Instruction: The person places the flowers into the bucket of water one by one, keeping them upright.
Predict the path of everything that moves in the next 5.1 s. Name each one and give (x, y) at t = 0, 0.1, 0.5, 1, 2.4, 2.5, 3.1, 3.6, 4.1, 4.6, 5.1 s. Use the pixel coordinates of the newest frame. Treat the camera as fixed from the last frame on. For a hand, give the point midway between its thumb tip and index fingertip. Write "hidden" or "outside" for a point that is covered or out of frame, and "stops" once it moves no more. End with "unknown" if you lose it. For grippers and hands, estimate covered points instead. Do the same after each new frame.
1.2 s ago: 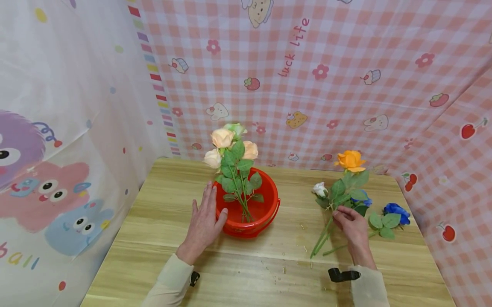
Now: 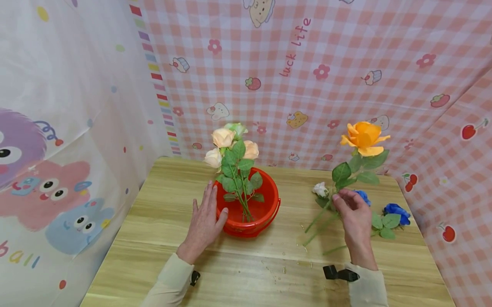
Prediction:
orange rose: (347, 177) (347, 176) (345, 167) (337, 153) (290, 141) (286, 140) (268, 146) (259, 152) (251, 155) (245, 158) (238, 162)
right hand: (330, 192) (330, 191) (325, 184) (316, 172) (279, 160) (276, 161) (266, 163) (260, 166) (255, 169) (252, 172) (246, 176)

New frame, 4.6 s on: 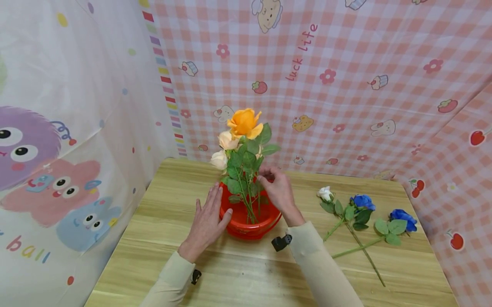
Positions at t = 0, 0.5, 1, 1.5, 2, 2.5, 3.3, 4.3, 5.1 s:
orange rose: (251, 160) (244, 164) (240, 165) (239, 167) (238, 169) stops
right hand: (257, 174) (251, 178) (248, 180) (247, 182) (248, 184) (246, 185) (247, 184) (286, 186) (331, 202)

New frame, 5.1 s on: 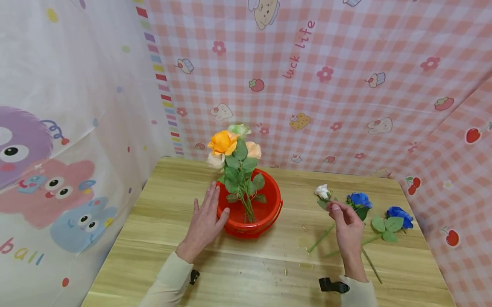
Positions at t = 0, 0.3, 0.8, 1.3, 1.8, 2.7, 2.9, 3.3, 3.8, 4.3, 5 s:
blue rose: (346, 212) (346, 212) (346, 212) (346, 212) (346, 212) (346, 212) (343, 216) (342, 216) (342, 216) (344, 212) (342, 203)
right hand: (328, 201) (336, 207) (339, 215) (341, 220) (340, 222) (333, 220) (332, 220) (330, 219) (330, 219) (331, 217) (331, 208)

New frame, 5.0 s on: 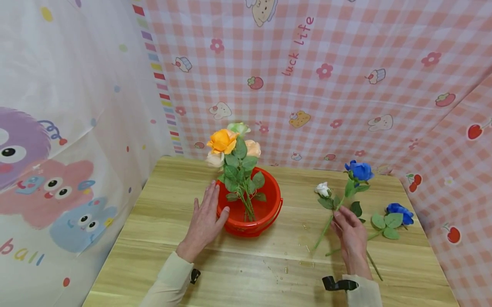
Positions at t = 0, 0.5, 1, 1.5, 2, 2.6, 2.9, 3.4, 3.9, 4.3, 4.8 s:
blue rose: (342, 201) (340, 195) (336, 189) (331, 182) (323, 173) (307, 165) (297, 163) (284, 163) (270, 165) (265, 169) (261, 171)
right hand: (331, 206) (328, 200) (326, 196) (322, 191) (312, 185) (298, 177) (289, 174) (276, 174) (266, 176) (262, 179) (259, 180)

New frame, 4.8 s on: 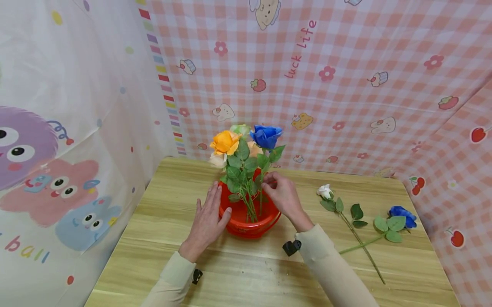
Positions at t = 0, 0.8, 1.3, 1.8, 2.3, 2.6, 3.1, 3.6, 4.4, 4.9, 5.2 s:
blue rose: (263, 172) (253, 175) (251, 177) (250, 180) stops
right hand: (261, 181) (254, 186) (252, 187) (252, 188) (257, 182) (265, 184) (288, 191) (307, 198) (327, 212) (349, 220) (360, 224)

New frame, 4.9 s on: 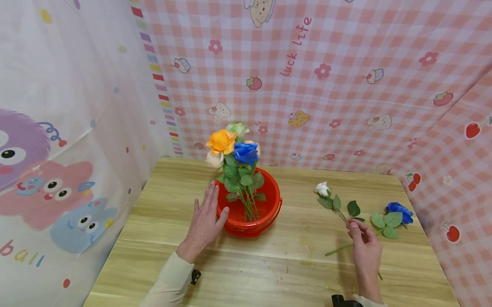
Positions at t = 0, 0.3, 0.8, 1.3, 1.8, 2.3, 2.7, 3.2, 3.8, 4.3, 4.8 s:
blue rose: (380, 231) (380, 231) (380, 231) (380, 231) (380, 231) (380, 231) (379, 231) (380, 232) (379, 232) (381, 228) (382, 220)
right hand: (346, 218) (358, 221) (370, 228) (373, 234) (370, 233) (369, 231) (368, 232) (368, 232) (369, 231) (372, 228) (371, 220)

